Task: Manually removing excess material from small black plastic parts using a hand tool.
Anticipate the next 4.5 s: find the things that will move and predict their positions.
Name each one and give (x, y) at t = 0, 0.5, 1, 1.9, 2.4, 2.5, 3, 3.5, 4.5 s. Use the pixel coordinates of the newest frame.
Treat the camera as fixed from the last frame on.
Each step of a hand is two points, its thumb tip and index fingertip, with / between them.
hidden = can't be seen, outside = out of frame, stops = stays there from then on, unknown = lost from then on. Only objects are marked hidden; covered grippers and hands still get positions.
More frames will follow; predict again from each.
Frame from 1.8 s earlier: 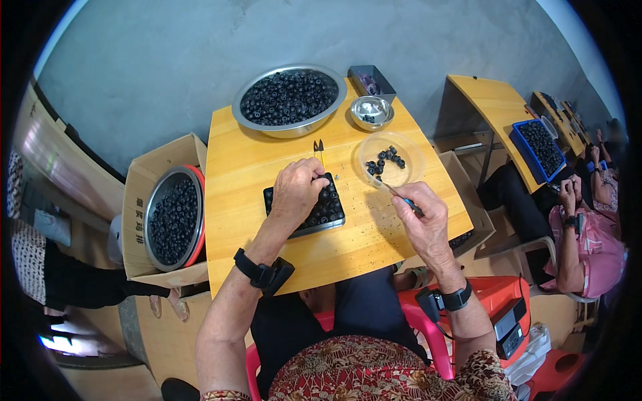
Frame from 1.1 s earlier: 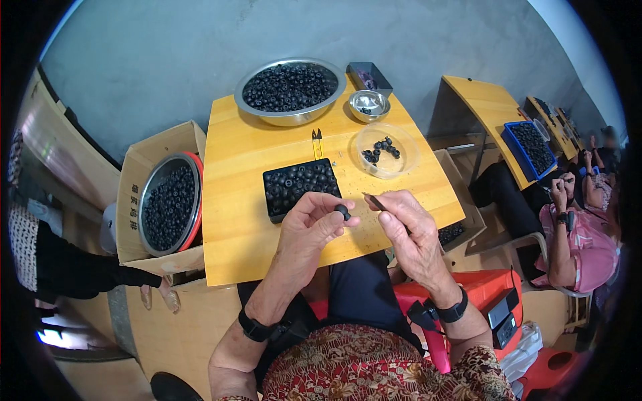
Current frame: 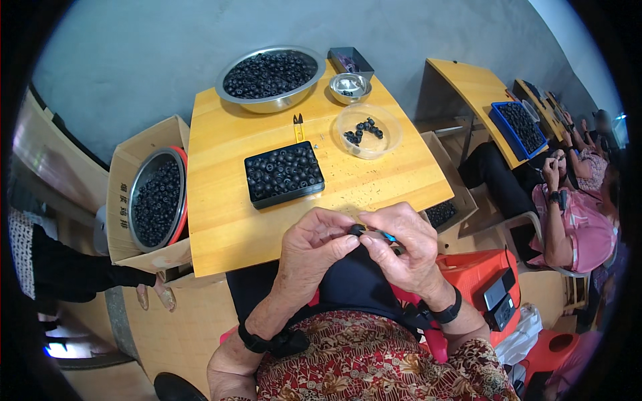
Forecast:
small knife with blue handle: (383, 235) (378, 252) (378, 253) (370, 233) (366, 232) (365, 233) (364, 231) (391, 232) (375, 236)
right hand: (368, 240)/(368, 217) (372, 247)/(368, 228) (374, 244)/(372, 230) (380, 238)/(375, 214) (376, 238)/(373, 214) (376, 239)/(372, 214) (377, 232)/(370, 209) (382, 234)/(386, 209) (371, 242)/(366, 221)

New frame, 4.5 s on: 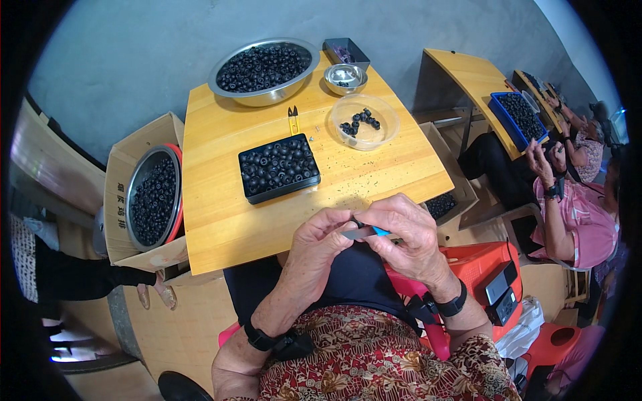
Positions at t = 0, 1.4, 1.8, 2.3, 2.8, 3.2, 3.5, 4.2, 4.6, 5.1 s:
small knife with blue handle: (372, 231) (365, 219) (393, 144) (389, 150) (366, 188) (364, 217) (361, 229) (373, 241) (375, 230) (371, 236)
small round black plastic part: (357, 223) (349, 213) (376, 133) hidden hidden hidden hidden hidden hidden hidden
small round black plastic part: hidden hidden hidden hidden (328, 183) (342, 206) (345, 223) (348, 223) (355, 225) (357, 230)
left hand: (349, 232)/(352, 216) (341, 215)/(347, 206) (297, 169)/(300, 167) (284, 155)/(285, 146) (317, 178)/(323, 175) (343, 214)/(339, 197) (343, 229)/(338, 203) (345, 231)/(344, 216) (346, 235)/(347, 222) (347, 240)/(347, 227)
right hand: (368, 237)/(362, 215) (359, 226)/(353, 205) (377, 146)/(378, 133) (380, 151)/(380, 142) (352, 195)/(348, 173) (353, 221)/(352, 205) (353, 237)/(346, 215) (368, 243)/(365, 222) (382, 235)/(385, 225) (381, 241)/(380, 233)

